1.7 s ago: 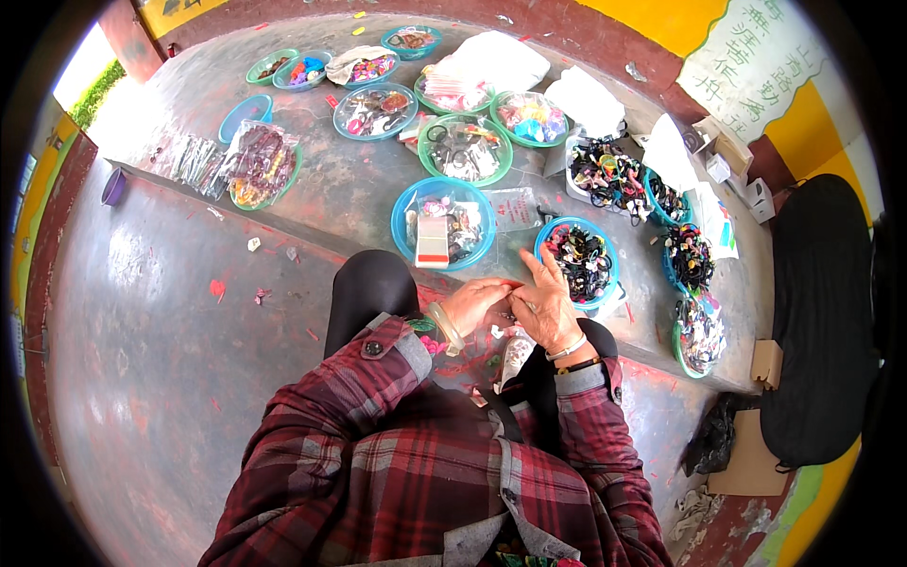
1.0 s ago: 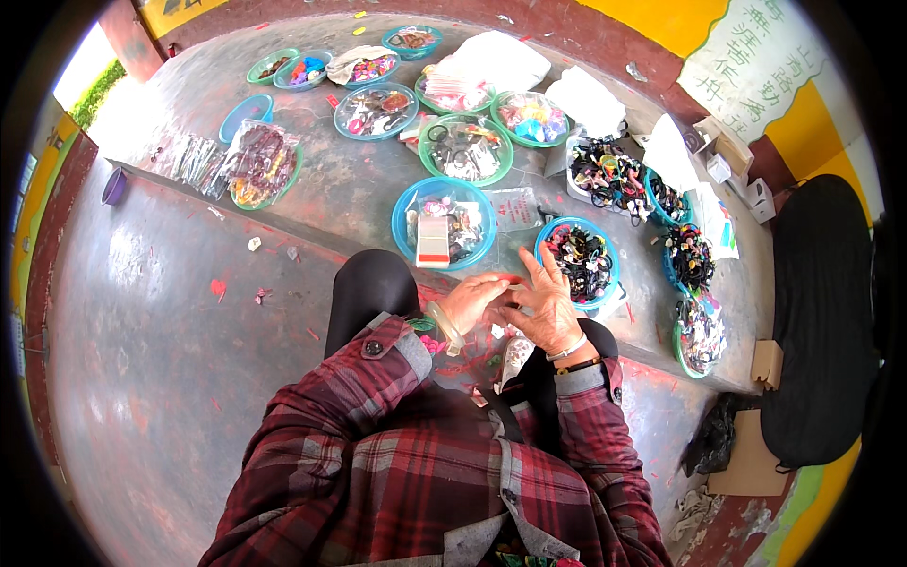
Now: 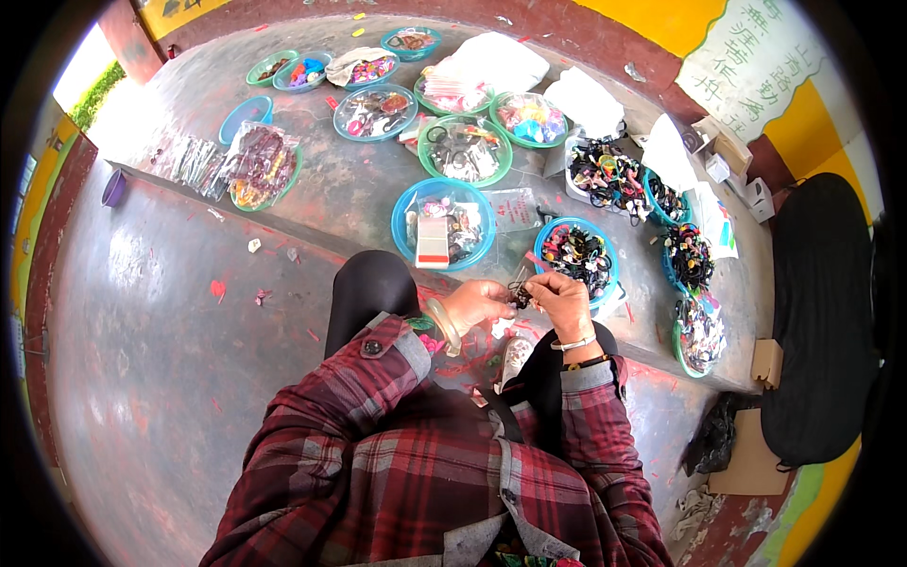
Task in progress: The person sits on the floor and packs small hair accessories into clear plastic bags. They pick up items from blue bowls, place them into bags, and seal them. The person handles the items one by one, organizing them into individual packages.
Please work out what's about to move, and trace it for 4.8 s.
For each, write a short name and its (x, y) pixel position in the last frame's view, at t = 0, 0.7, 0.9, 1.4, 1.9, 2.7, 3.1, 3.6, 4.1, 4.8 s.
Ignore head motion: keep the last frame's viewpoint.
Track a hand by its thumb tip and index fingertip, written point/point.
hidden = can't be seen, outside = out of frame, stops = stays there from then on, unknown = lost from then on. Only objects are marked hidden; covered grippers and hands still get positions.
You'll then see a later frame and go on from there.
left hand: (510, 310)/(514, 302) (509, 291)/(518, 283) (505, 283)/(515, 284) (497, 274)/(511, 275) (496, 275)/(508, 272) (507, 298)/(515, 289) (506, 302)/(511, 297) (505, 302)/(513, 295) (505, 295)/(509, 289) (504, 294)/(507, 287)

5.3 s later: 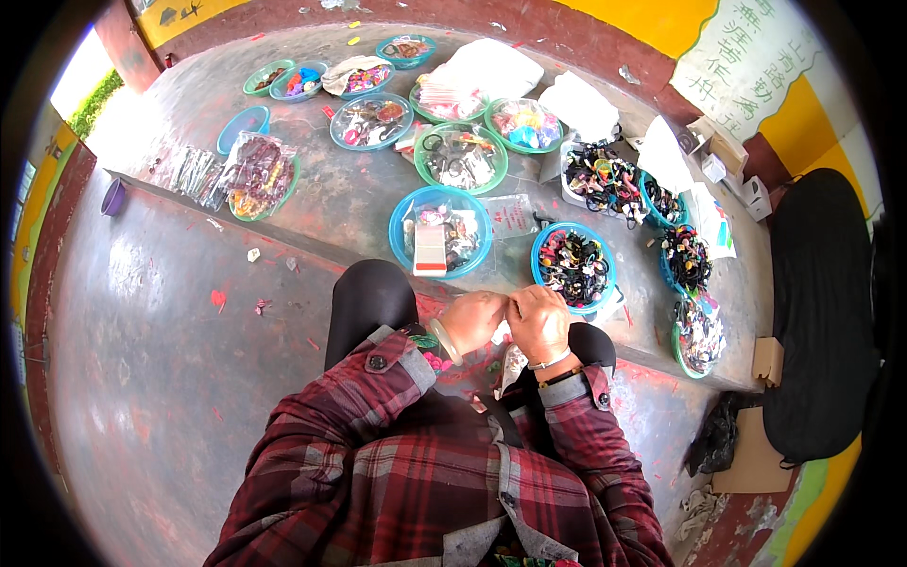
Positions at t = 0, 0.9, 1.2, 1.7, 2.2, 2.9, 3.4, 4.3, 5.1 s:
thin red adhesive backing strip: hidden (548, 285) (629, 314) (622, 415) hidden hidden hidden hidden hidden
left hand: (501, 309)/(505, 303) (493, 282)/(503, 283) (488, 282)/(499, 283) (490, 287)/(499, 290) (493, 289)/(502, 292) (495, 292)/(502, 295) (490, 283)/(502, 285) (501, 297)/(507, 296) (491, 286)/(508, 290)
right hand: (515, 303)/(518, 302) (569, 282)/(566, 279) (635, 321)/(632, 320) (619, 416)/(621, 414) (638, 425)/(636, 421) (647, 419)/(642, 416) (587, 317)/(588, 300) (522, 304)/(521, 298) (529, 312)/(522, 305)

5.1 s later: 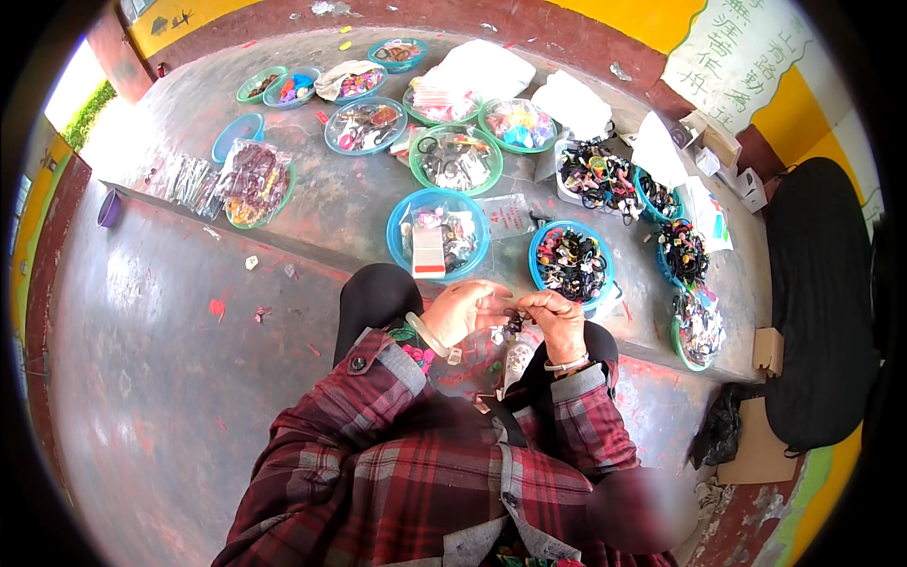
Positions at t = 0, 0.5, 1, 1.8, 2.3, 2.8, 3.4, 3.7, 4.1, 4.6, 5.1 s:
clear bag with black hair tie: (513, 318) (511, 318) (509, 317) (512, 316) (512, 320) (517, 318) (512, 286) (516, 292) (515, 303) (510, 298) (504, 291)
left hand: (491, 286)/(507, 290) (497, 294)/(504, 294) (502, 302)/(506, 302) (496, 291)/(505, 295) (506, 304)/(505, 311) (502, 299)/(505, 306) (481, 278)/(491, 277) (489, 283)/(497, 280) (492, 289)/(499, 292) (483, 280)/(494, 284) (477, 275)/(487, 279)
right hand: (529, 310)/(522, 304) (527, 311)/(517, 299) (513, 308)/(516, 302) (528, 301)/(527, 304) (521, 305)/(519, 307) (532, 297)/(527, 302) (523, 301)/(524, 296) (529, 301)/(528, 300) (534, 294)/(528, 293) (538, 292)/(531, 298) (525, 300)/(523, 309)

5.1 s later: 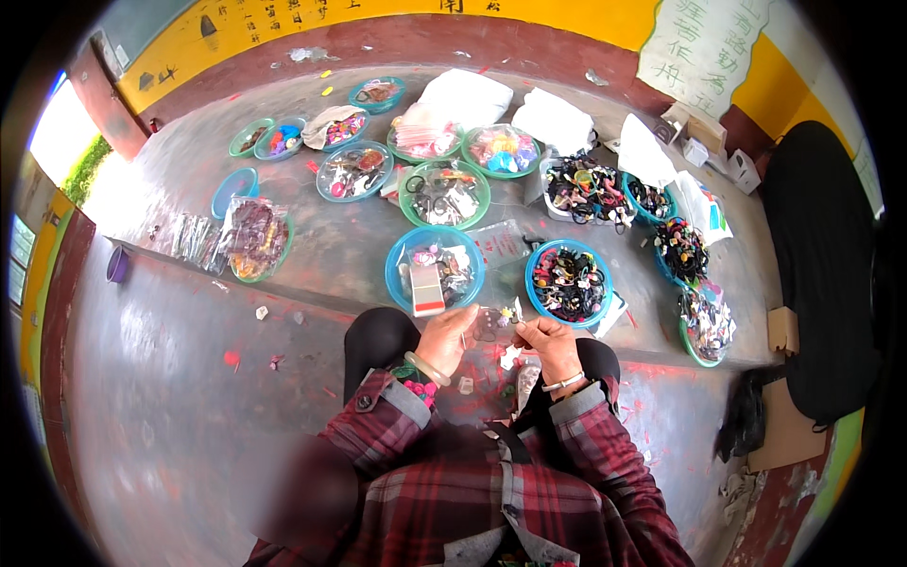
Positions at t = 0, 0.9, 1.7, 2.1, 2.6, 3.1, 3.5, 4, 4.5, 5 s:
clear bag with black hair tie: (496, 322) (444, 265) (436, 268) stops
stack of clear bags with red stripe: (427, 289) (427, 289) (428, 286) (457, 295) (494, 367) (488, 370) (488, 374) stops
left hand: (471, 308)/(482, 311) (426, 259)/(432, 263) (424, 291)/(409, 288) (449, 298)/(448, 298) (491, 362)/(500, 350) (491, 362)/(499, 354) (491, 366)/(501, 355) (491, 367)/(501, 355) (491, 366)/(499, 356) (491, 359)/(498, 354)
right hand: (521, 326)/(520, 335) (521, 326)/(511, 328) (509, 335)/(499, 338) (513, 329)/(504, 332) (503, 335)/(502, 324) (498, 343)/(501, 323) (500, 348)/(500, 330) stops

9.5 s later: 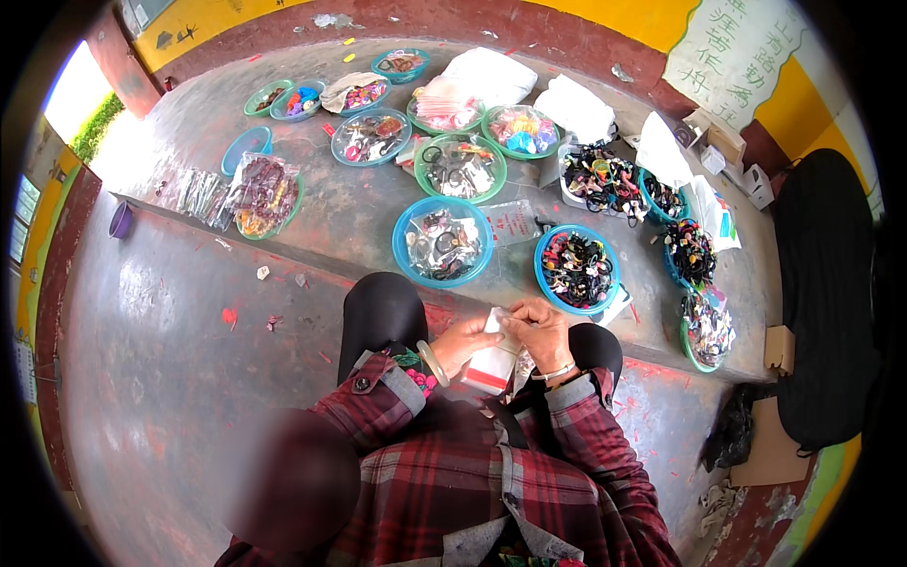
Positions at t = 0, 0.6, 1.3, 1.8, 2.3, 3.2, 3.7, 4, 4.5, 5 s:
stack of clear bags with red stripe: (495, 353) (492, 355) (491, 355) (490, 354) (491, 353) (499, 352) (490, 329) (497, 314) (505, 271) (506, 267)
single empty clear bag: hidden hidden hidden hidden hidden (513, 334) (563, 306) (563, 308) (561, 301) (523, 314)
left hand: (499, 336)/(508, 331) (497, 336)/(508, 326) (497, 335)/(509, 326) (499, 336)/(507, 331) (498, 340)/(506, 329) (500, 365)/(515, 336) (489, 337)/(494, 315) (494, 318)/(492, 311) (494, 292)/(491, 268) (522, 301)/(530, 284)
right hand: (505, 325)/(512, 324) (506, 334)/(501, 313) (506, 334)/(503, 319) (505, 327)/(508, 322) (507, 324)/(508, 321) (538, 306)/(534, 309) (595, 289)/(586, 291) (593, 288)/(583, 293) (587, 284)/(577, 287) (546, 295)/(539, 299)

